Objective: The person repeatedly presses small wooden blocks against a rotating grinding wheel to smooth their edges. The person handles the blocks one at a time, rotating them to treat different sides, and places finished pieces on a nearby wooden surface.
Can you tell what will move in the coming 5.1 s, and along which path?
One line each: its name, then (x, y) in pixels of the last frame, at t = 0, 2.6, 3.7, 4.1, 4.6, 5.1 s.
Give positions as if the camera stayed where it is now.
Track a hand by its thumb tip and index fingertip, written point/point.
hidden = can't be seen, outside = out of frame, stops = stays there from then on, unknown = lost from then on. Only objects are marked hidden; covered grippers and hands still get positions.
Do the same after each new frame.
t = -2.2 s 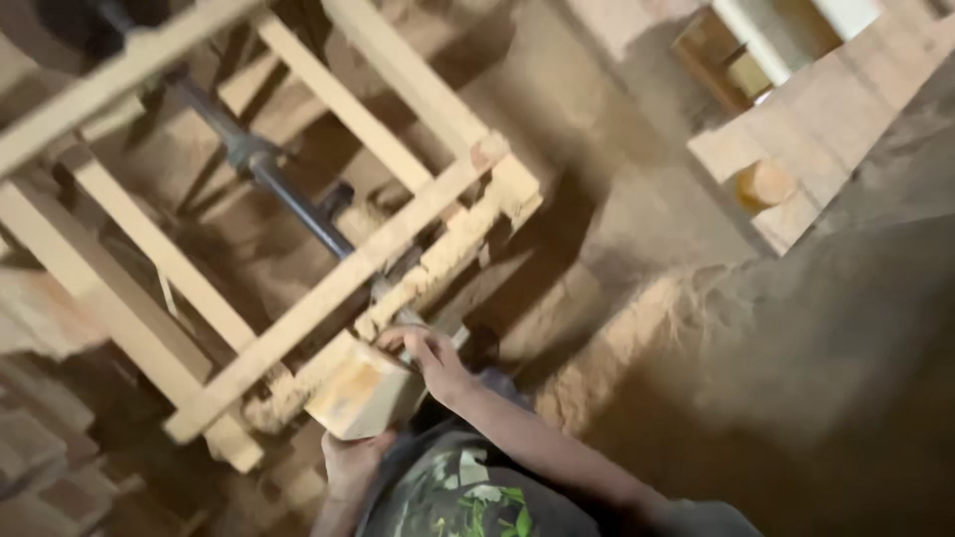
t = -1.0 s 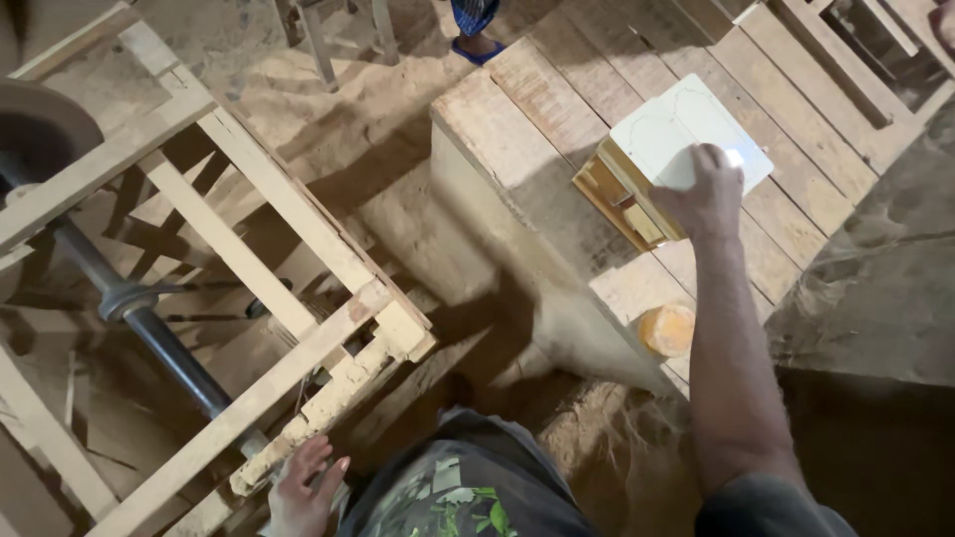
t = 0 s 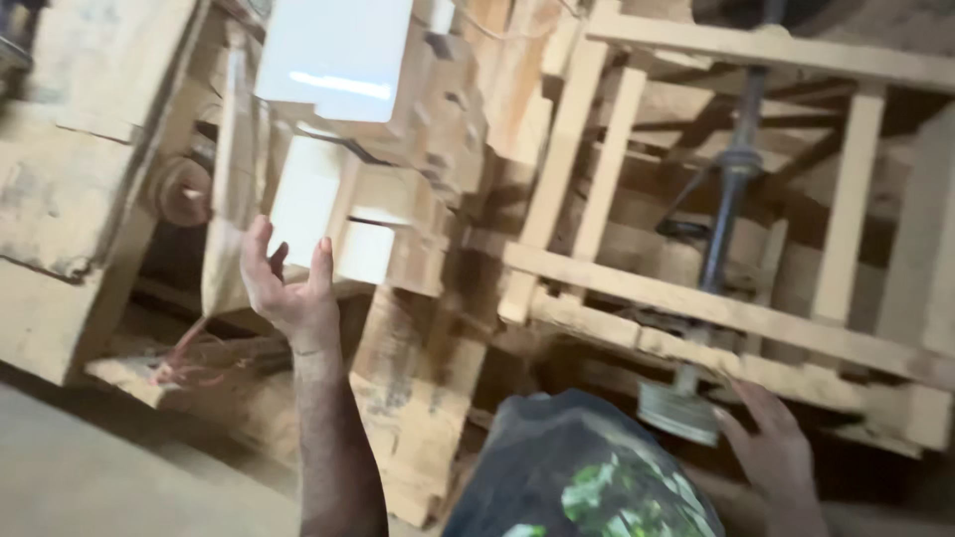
white-topped wooden block: (310, 197) (724, 453) (749, 437) (765, 458) (800, 456) (810, 442)
left hand: (325, 246)/(265, 226) (630, 400)/(651, 394) (680, 385)/(693, 375) (682, 427)/(699, 402) (686, 468)/(701, 390) (684, 406)/(702, 374)
right hand: (717, 413)/(736, 380) (751, 454)/(722, 433) (784, 411)/(724, 394) (791, 435)/(731, 418) (798, 426)/(755, 417) (890, 438)/(820, 418)

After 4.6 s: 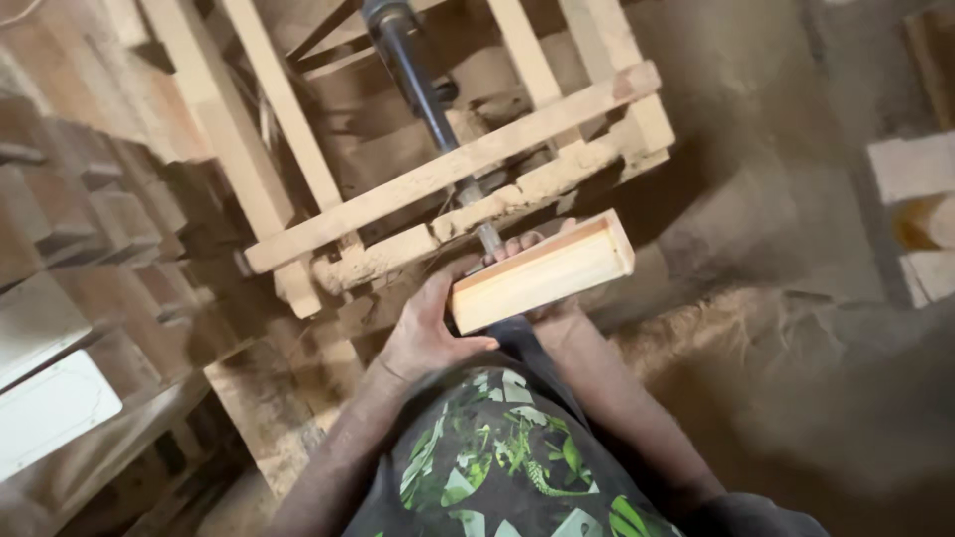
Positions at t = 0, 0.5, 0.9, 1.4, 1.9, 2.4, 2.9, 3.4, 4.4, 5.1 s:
white-topped wooden block: (540, 274) (547, 254) (429, 319) (448, 288) (504, 349) (485, 287) (441, 333) (492, 301) (499, 393) outside
left hand: (492, 337)/(466, 264) (487, 276)/(479, 242) (393, 351)/(376, 305) (421, 321)/(418, 278) (469, 382)/(435, 268) (509, 276)/(494, 235) (449, 278)/(472, 264) (489, 299)/(474, 262) (500, 290)/(495, 251) (511, 193)/(496, 187)
right hand: (574, 228)/(531, 250) (625, 194)/(580, 212) (478, 271)/(463, 281) (532, 245)/(516, 254) (586, 232)/(546, 260) (589, 199)/(526, 229) (518, 257)/(486, 267) (550, 227)/(507, 252) (555, 311)/(564, 260) outside

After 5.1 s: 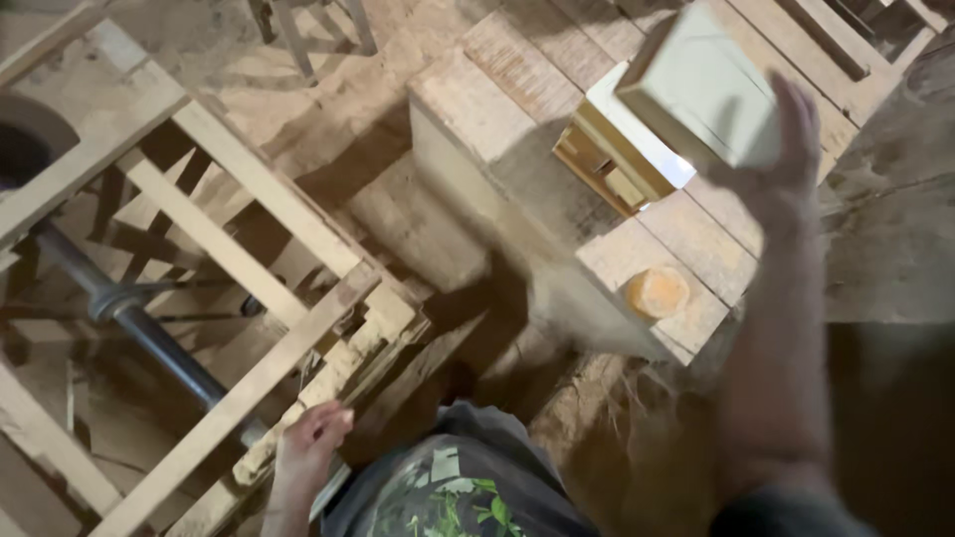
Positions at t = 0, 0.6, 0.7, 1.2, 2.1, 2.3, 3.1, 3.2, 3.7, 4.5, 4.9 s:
white-topped wooden block: (698, 92) (641, 74) (641, 70) (641, 55) hidden hidden (605, 308) (605, 308) hidden hidden hidden
white-topped wooden block: outside outside outside outside outside outside outside outside (320, 509) (297, 512) (418, 439)
left hand: (343, 413)/(337, 403) (341, 435)/(326, 429) (344, 434)/(330, 429) (339, 455)/(328, 453) outside outside outside outside (343, 497)/(294, 450) outside/(271, 528) (394, 483)/(392, 432)
right hand: (698, 171)/(761, 87) (663, 141)/(638, 52) (666, 134)/(637, 50) (681, 102)/(617, 42) (420, 416)/(394, 391) (413, 426)/(390, 398) outside/(287, 524) outside/(291, 503) (442, 362)/(424, 357) (356, 445)/(346, 451) (479, 379)/(468, 383)

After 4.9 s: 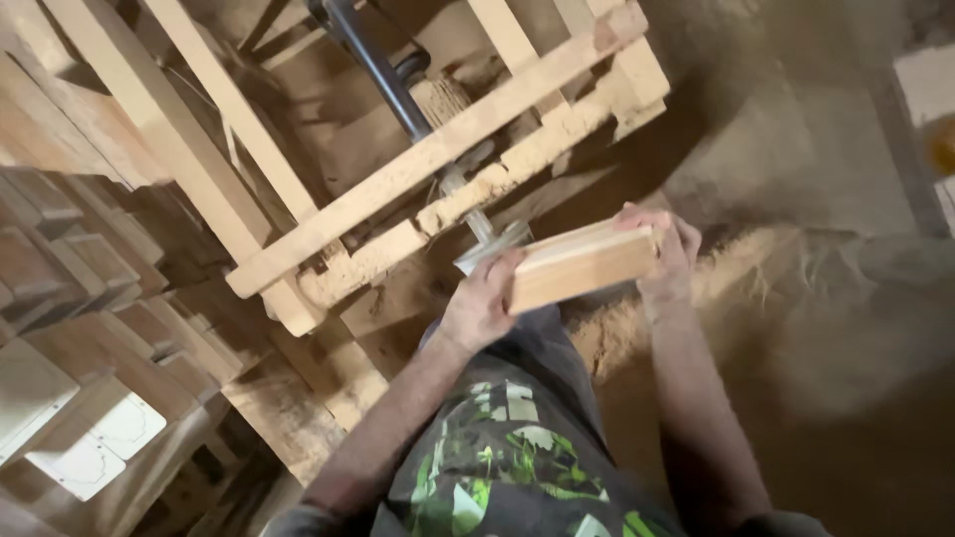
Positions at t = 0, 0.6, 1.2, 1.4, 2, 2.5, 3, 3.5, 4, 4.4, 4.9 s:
white-topped wooden block: (582, 264) (494, 294) (550, 257) (457, 315) (497, 297) (571, 246) (421, 329) (565, 288) (522, 330) (544, 296) (460, 324)
left hand: (496, 303)/(509, 255) (471, 356)/(424, 268) (495, 246)/(503, 219) (430, 267)/(451, 255) (474, 332)/(457, 285) (506, 290)/(490, 238) (395, 368)/(367, 321) (500, 320)/(503, 269) (490, 401)/(424, 294) (524, 295)/(500, 242) (457, 305)/(448, 266)
right hand: (634, 227)/(614, 229) (576, 215)/(531, 235) (590, 199)/(545, 209) (507, 241)/(476, 253) (520, 250)/(491, 256) (684, 180)/(646, 175) (465, 268)/(454, 275) (641, 229)/(616, 236) (578, 238)/(548, 265) (625, 212)/(552, 225) (504, 246)/(478, 260)

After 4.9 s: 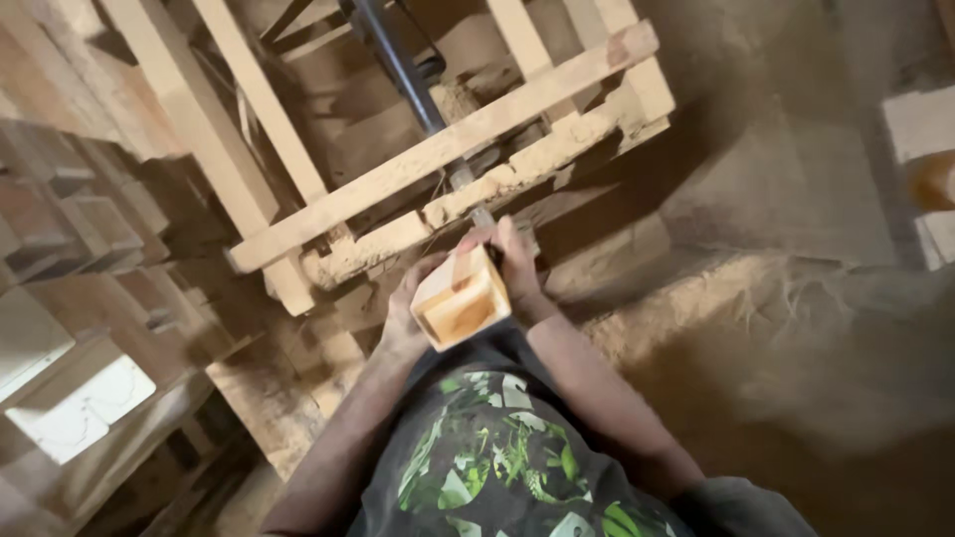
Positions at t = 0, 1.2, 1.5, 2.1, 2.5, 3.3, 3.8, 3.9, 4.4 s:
white-topped wooden block: (461, 300) (550, 225) (663, 246) outside outside hidden hidden hidden hidden
white-topped wooden block: (27, 340) (27, 340) (27, 340) (27, 340) (27, 340) (27, 340) (27, 340) (20, 351) (24, 380)
left hand: (453, 289)/(445, 254) (532, 301)/(496, 252) (592, 319)/(574, 251) (493, 247)/(468, 215) (493, 244)/(464, 214) (304, 307)/(285, 299) (155, 352)/(36, 351) (157, 356)/(35, 332) (121, 362)/(18, 302)
right hand: (505, 231)/(477, 246) (573, 252)/(606, 214) (660, 261)/(715, 220) outside outside (623, 212)/(626, 185) (577, 240)/(572, 215) (582, 250)/(580, 226) (587, 257)/(591, 236)

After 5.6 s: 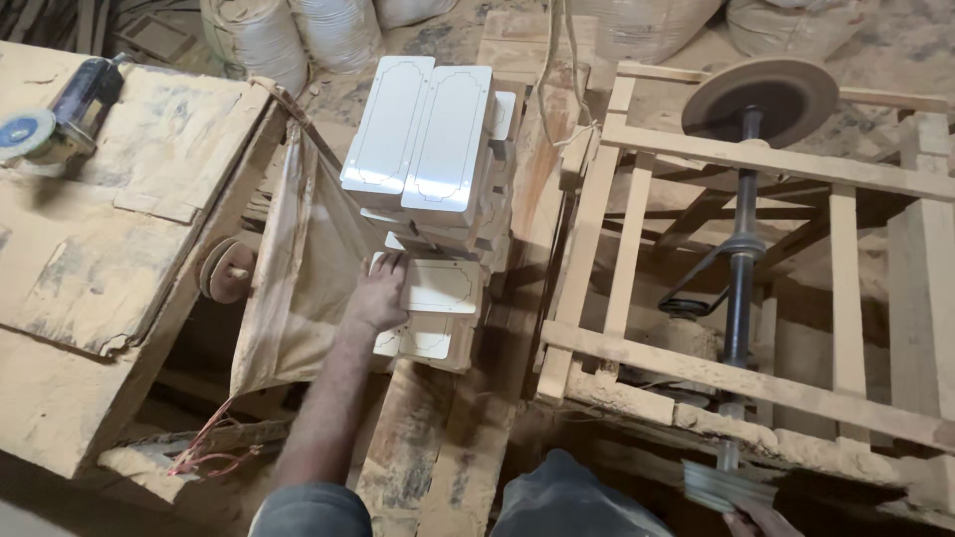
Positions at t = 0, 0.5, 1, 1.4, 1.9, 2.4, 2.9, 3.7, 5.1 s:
white-topped wooden block: (427, 285) (558, 375) (788, 475) (912, 493) (900, 524) (842, 514) (819, 487) (870, 529) outside
left hand: (403, 308)/(407, 250) (498, 406)/(494, 338) (698, 472)/(676, 390) (745, 486)/(744, 428) (721, 495)/(747, 462) (651, 505)/(677, 471) (634, 485)/(655, 436) (731, 522)/(740, 479) (761, 520)/(768, 466)
right hand: (712, 489)/(719, 470) (698, 462)/(693, 434) (779, 474)/(777, 444) outside/(869, 462) (904, 522)/(844, 506) (774, 504)/(754, 506) (750, 460)/(725, 465) (880, 522)/(802, 498) outside/(933, 523)

